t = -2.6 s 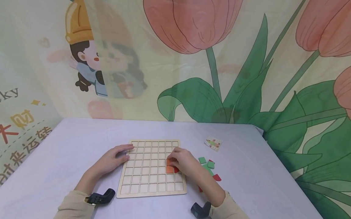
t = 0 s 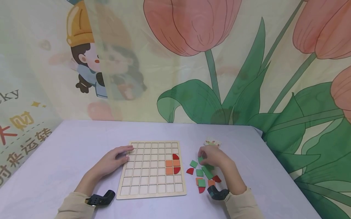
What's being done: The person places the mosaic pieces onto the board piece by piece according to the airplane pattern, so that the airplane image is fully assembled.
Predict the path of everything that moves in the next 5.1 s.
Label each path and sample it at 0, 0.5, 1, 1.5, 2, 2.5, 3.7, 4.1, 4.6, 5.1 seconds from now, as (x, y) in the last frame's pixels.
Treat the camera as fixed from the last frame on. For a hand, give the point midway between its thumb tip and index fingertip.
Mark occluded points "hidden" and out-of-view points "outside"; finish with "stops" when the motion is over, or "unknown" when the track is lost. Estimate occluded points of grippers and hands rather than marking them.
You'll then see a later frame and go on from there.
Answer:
green square tile: (201, 160) (200, 157) (187, 151) (166, 165) (163, 168) (165, 164) (162, 169) (164, 162) stops
right hand: (199, 162) (198, 158) (187, 151) (172, 159) (162, 170) (164, 165) (160, 170) (163, 163) stops

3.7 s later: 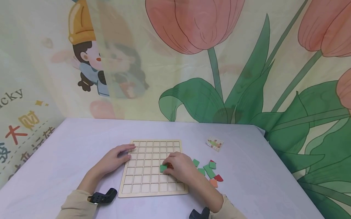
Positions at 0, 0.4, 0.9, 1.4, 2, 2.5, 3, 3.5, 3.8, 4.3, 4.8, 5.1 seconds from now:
green square tile: (163, 168) (165, 161) (163, 162) (163, 162) (163, 163) (164, 159) stops
green square tile: (196, 162) (196, 162) (196, 162) (196, 162) (196, 162) (196, 163) (196, 161) (194, 159) (194, 156) stops
right hand: (162, 169) (164, 161) (163, 162) (162, 162) (163, 164) (191, 161) (194, 164) (193, 160) (193, 157) (194, 155) (193, 157) (192, 157)

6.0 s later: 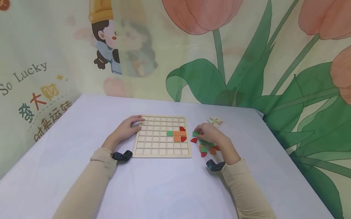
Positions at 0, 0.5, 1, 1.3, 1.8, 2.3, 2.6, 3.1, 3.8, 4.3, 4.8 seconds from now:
green square tile: (195, 134) (195, 134) (195, 134) (194, 135) (194, 134) (186, 132) (177, 134) (171, 139) (170, 141) stops
right hand: (194, 136) (194, 136) (194, 137) (194, 137) (193, 136) (186, 135) (176, 137) (171, 140) (170, 142) stops

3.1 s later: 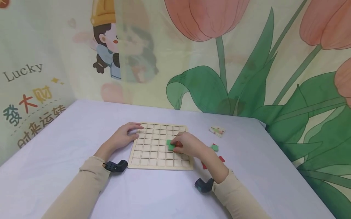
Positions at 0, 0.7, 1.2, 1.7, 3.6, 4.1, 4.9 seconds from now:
green square tile: (215, 148) (215, 148) (215, 148) (215, 148) (214, 148) (214, 146) (171, 133)
right hand: (171, 148) (170, 150) (170, 151) (169, 152) (214, 151) (214, 149) (171, 136)

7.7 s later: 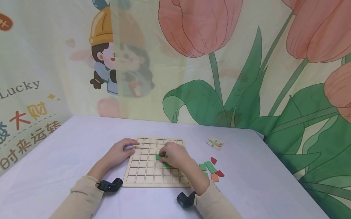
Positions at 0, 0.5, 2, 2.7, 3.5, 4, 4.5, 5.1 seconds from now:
green square tile: (209, 165) (209, 165) (200, 157) (198, 155) (181, 148) (158, 156) (153, 157) (151, 157)
right hand: (158, 159) (158, 158) (199, 156) (197, 157) (180, 151) (158, 158) (153, 159) (152, 160)

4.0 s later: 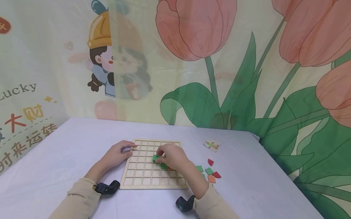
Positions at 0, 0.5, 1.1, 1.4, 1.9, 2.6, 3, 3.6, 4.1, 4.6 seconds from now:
green square tile: (156, 158) (151, 159) stops
green square tile: (200, 168) (200, 168) (200, 168) (200, 168) (200, 168) (196, 161) (194, 157) (172, 152) (157, 163) (156, 165)
right hand: (155, 160) (150, 161) (149, 162) (153, 161) (194, 164) (196, 161) (193, 160) (172, 155) (155, 165) (156, 168)

